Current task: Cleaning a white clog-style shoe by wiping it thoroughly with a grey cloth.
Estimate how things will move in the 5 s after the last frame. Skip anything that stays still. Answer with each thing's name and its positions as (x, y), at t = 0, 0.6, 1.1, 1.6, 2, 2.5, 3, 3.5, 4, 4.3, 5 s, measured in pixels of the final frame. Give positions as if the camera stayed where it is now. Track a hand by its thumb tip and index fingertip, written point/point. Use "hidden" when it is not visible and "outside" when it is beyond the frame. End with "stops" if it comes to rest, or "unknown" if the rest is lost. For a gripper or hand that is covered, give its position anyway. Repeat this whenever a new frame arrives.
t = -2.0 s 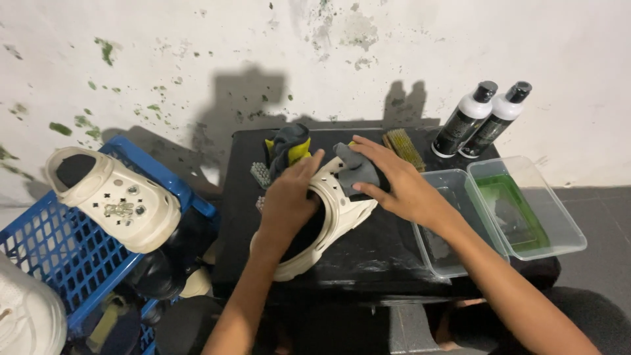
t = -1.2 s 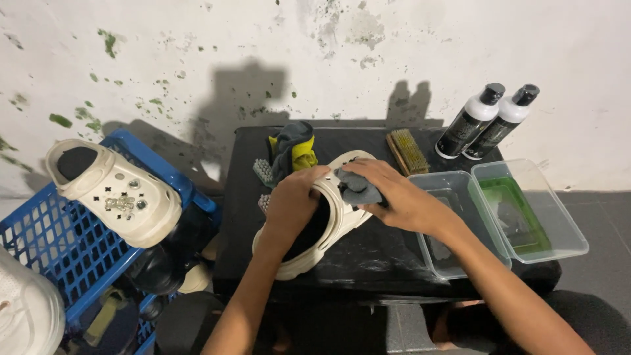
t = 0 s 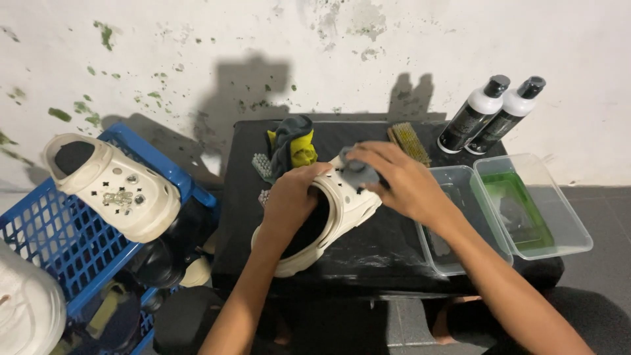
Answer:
grey cloth with yellow underside: (359, 170) (357, 173) (355, 170) (356, 175) (352, 180) (348, 177) (363, 170) (395, 147) (389, 158) (397, 143) (388, 144)
left hand: (314, 184)/(331, 171) (315, 186)/(329, 171) (315, 185)/(330, 169) (316, 185)/(331, 171) (316, 187)/(330, 174) (314, 186)/(326, 172) (313, 187)/(332, 170) (306, 185)/(321, 162) (303, 185)/(316, 160) (304, 185)/(316, 161) (317, 194)/(327, 171)
right hand: (365, 185)/(350, 155) (353, 190)/(346, 157) (360, 188)/(348, 156) (363, 193)/(344, 166) (353, 191)/(337, 168) (345, 188)/(330, 172) (357, 167)/(354, 147) (384, 153)/(391, 117) (369, 181)/(366, 142) (372, 156)/(384, 111) (373, 148)/(374, 110)

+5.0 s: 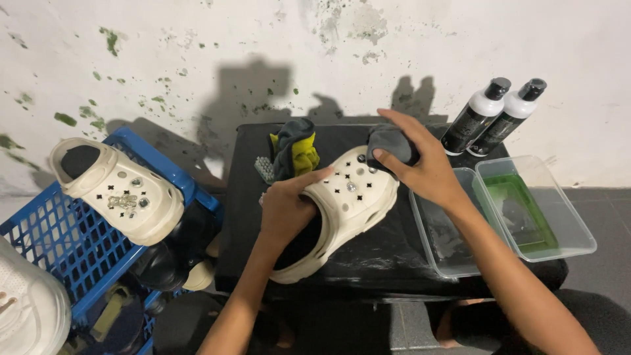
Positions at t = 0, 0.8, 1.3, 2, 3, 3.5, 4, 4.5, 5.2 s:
white clog with charms: (335, 212) (328, 216) (323, 217) (330, 218) (333, 219) stops
grey cloth with yellow underside: (390, 147) (367, 152) (346, 166) (370, 190) (371, 191) (371, 195) (371, 191) (374, 187) (372, 178)
right hand: (376, 151)/(377, 114) (355, 161)/(359, 136) (343, 177)/(335, 150) (374, 222)/(371, 165) (359, 213)/(346, 177) (363, 214)/(348, 187) (367, 211)/(356, 185) (373, 207)/(360, 177) (370, 203)/(364, 156)

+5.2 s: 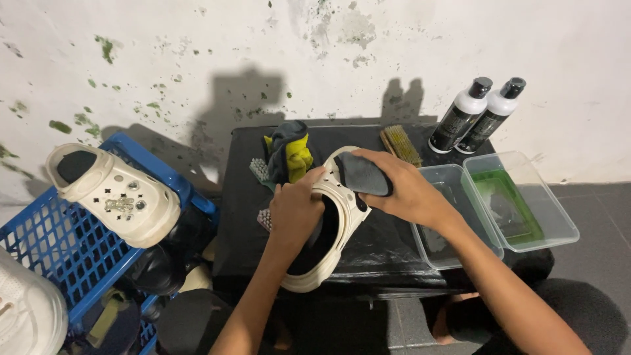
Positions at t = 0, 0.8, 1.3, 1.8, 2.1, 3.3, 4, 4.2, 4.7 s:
white clog with charms: (328, 217) (324, 218) (323, 216) (337, 211) (339, 204) (330, 199) (337, 203) stops
grey cloth with yellow underside: (363, 175) (358, 174) (355, 186) (364, 183) (384, 172) (376, 183) (360, 167) (359, 155) (358, 168)
left hand: (321, 195)/(323, 174) (317, 198)/(317, 168) (319, 197)/(316, 175) (332, 196)/(311, 177) (338, 173)/(306, 161) (370, 215)/(303, 157) (378, 230)/(316, 148) (378, 231)/(319, 148) (375, 228)/(323, 149)
right hand: (361, 198)/(354, 153) (364, 194)/(351, 162) (357, 203)/(343, 171) (348, 204)/(356, 165) (370, 181)/(375, 159) (370, 204)/(355, 171) (359, 188)/(343, 152) (357, 167)/(346, 141) (352, 174)/(349, 155)

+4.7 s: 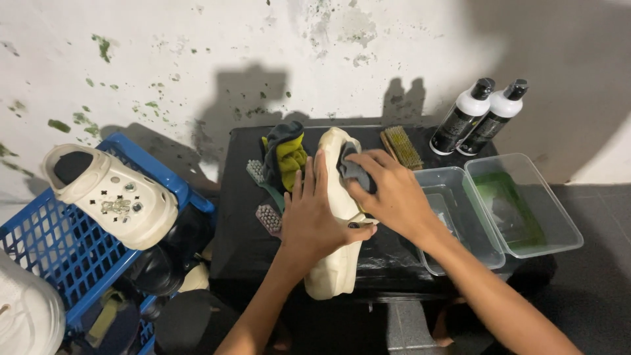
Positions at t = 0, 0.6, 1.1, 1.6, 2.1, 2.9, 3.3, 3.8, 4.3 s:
white clog with charms: (337, 207) (333, 206) (327, 205) (319, 204) (315, 204) (313, 208) (329, 203) (334, 215) (334, 216)
grey cloth with yellow underside: (356, 171) (350, 172) (353, 150) (347, 145) (350, 151) (355, 173) (372, 167) (366, 176) (361, 179)
left hand: (373, 231)/(320, 151) (369, 233)/(313, 151) (362, 231)/(301, 151) (348, 226)/(288, 152) (349, 229)/(285, 153) (331, 217)/(277, 160) (333, 207)/(285, 162) (337, 220)/(298, 179) (332, 203)/(314, 157)
right hand: (350, 176)/(347, 157) (362, 187)/(337, 160) (351, 162)/(345, 134) (336, 147)/(337, 126) (343, 152)/(346, 129) (347, 158)/(358, 155) (359, 168)/(360, 147) (351, 210)/(361, 151) (345, 211)/(358, 157)

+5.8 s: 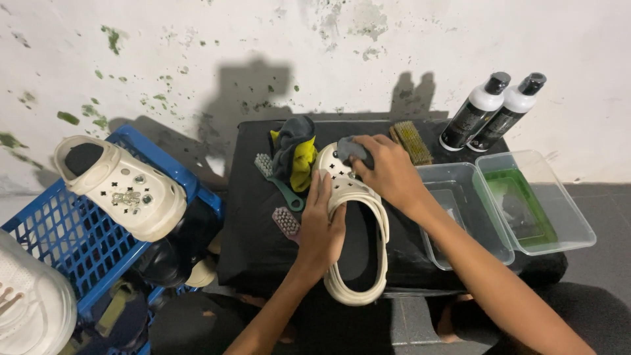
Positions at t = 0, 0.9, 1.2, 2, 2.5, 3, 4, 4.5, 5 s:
grey cloth with yellow underside: (353, 153) (368, 159) (369, 172) (370, 162) (367, 166) (338, 152) (383, 191) (336, 152) (323, 158)
left hand: (338, 202)/(326, 171) (343, 196)/(339, 172) (354, 199)/(344, 172) (350, 197)/(343, 169) (349, 199)/(344, 170) (355, 194)/(342, 171) (350, 195)/(341, 172) (349, 197)/(345, 174) (348, 190)/(338, 181)
right hand: (355, 161)/(352, 141) (362, 158)/(359, 144) (369, 178)/(360, 155) (368, 177)/(359, 146) (356, 172)/(355, 150) (334, 159)/(316, 157) (357, 169)/(362, 166) (343, 162)/(330, 139) (337, 159)/(310, 150)

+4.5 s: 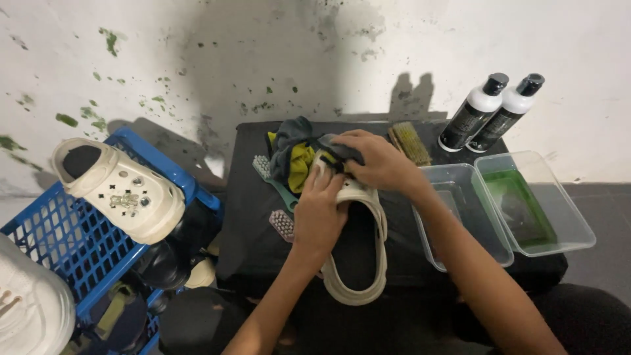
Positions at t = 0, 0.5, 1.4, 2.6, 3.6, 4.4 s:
grey cloth with yellow underside: (337, 153) (324, 159) (339, 174) (358, 144) (337, 154) (351, 171)
left hand: (350, 198)/(346, 175) (349, 191)/(338, 183) (341, 198)/(322, 144) (340, 196)/(318, 146) (348, 201)/(322, 164) (343, 201)/(318, 155)
right hand: (344, 163)/(331, 140) (338, 160)/(311, 151) (338, 137)/(334, 178) (349, 145)/(358, 141) (330, 170)/(327, 130) (356, 146)/(352, 167)

